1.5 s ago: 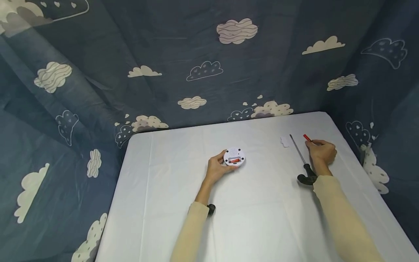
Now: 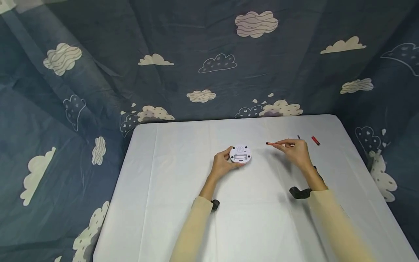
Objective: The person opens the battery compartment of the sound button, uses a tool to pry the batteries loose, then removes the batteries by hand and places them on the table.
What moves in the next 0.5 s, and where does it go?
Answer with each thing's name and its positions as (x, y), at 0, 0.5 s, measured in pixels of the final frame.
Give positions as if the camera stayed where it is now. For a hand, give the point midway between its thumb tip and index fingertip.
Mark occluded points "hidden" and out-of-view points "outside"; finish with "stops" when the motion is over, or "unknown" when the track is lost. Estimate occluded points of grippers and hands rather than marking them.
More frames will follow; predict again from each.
red battery: (272, 144) (323, 138)
right hand: (281, 144) (331, 139)

